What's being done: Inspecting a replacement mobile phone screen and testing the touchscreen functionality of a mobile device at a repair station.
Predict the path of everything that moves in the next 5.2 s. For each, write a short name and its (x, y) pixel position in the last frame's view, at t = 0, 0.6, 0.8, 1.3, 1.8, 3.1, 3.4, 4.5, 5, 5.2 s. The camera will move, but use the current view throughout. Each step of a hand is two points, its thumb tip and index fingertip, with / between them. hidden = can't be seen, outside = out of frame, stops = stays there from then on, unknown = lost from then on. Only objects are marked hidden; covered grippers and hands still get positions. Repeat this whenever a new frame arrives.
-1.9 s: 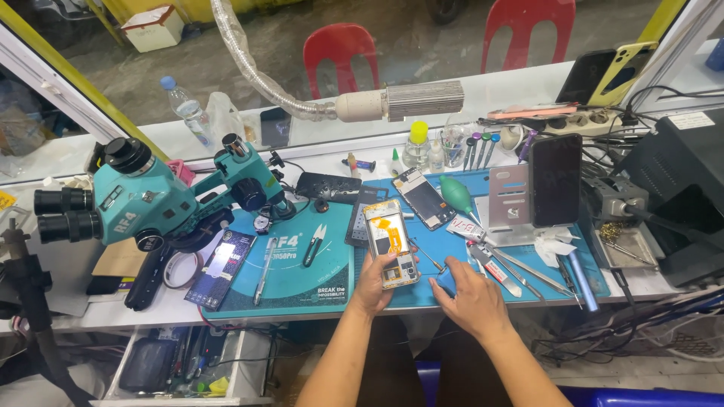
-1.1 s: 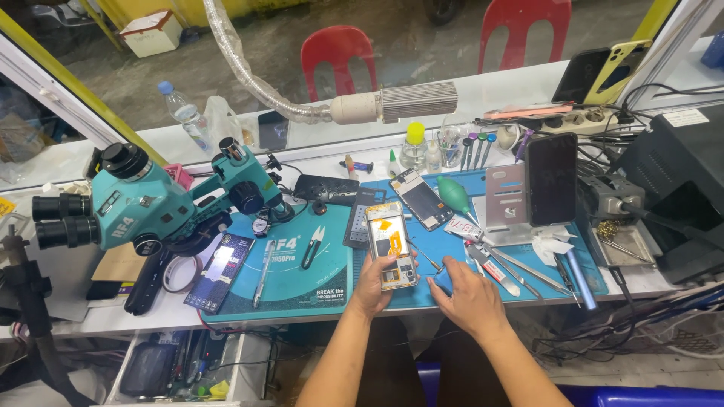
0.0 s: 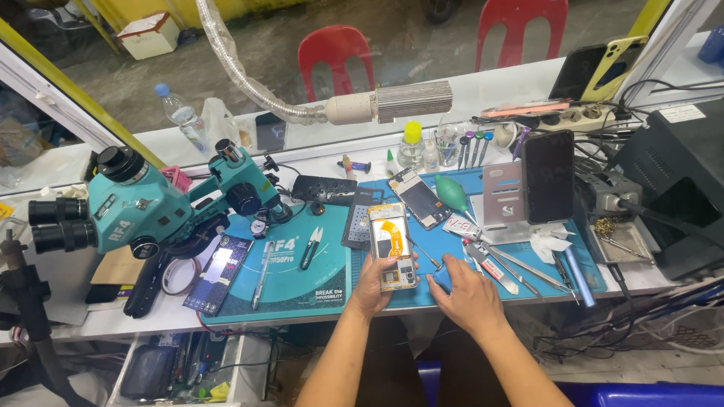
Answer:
opened phone with orange flex cable: (391, 246) (393, 247) (394, 248) (396, 248) (392, 249) (375, 251) stops
left hand: (396, 258)/(401, 238) (395, 261)/(401, 241) (397, 261)/(402, 240) (398, 263)/(403, 242) (394, 259)/(400, 239) (352, 240)/(395, 238) (357, 241)/(397, 239) stops

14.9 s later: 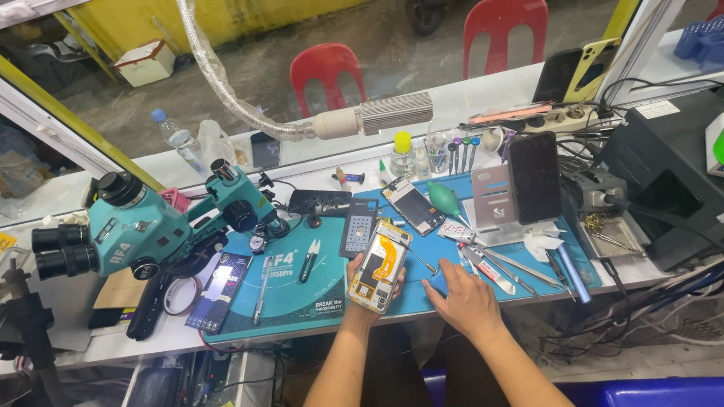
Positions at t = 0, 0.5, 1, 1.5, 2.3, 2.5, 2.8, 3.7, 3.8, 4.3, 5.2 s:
left hand: (359, 254)/(400, 255) (360, 254)/(399, 256) (359, 254)/(399, 256) (357, 254)/(397, 255) (354, 254)/(393, 251) (354, 253)/(392, 247) (354, 253)/(391, 247) (357, 252)/(393, 247) (357, 252)/(392, 247) (353, 250)/(390, 242) (360, 250)/(384, 234)
right hand: (424, 286)/(440, 263) (425, 285)/(440, 263) (425, 285)/(440, 262) (425, 285)/(441, 265) (426, 283)/(442, 262) (427, 284)/(442, 263) (426, 284)/(442, 264) (424, 288)/(438, 265) (424, 288)/(439, 266) (425, 290)/(438, 267) (438, 280)/(448, 267)

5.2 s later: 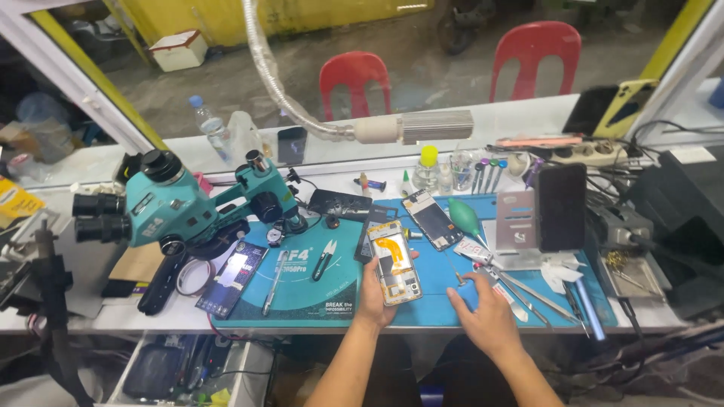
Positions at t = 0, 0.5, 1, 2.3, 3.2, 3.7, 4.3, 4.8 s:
opened phone with orange flex cable: (394, 262) (394, 264) (379, 262) (389, 263) (394, 266) (397, 267) (398, 267) (379, 259)
blue-handled screwdriver: (465, 287) (450, 300) (442, 304) (442, 304) (443, 303) (444, 302) (446, 300) (459, 299)
left hand: (376, 255)/(400, 241) (404, 265)/(395, 245) (387, 258)/(369, 239) (404, 263)/(389, 244) (409, 266)/(399, 247) (412, 267)/(403, 250) (413, 269)/(403, 249) (385, 258)/(369, 239)
right hand: (451, 292)/(462, 281) (444, 288)/(440, 288) (432, 301)/(427, 296) (430, 304)/(424, 301) (431, 300)/(428, 303) (432, 299)/(428, 302) (434, 297)/(429, 299) (446, 305)/(450, 291)

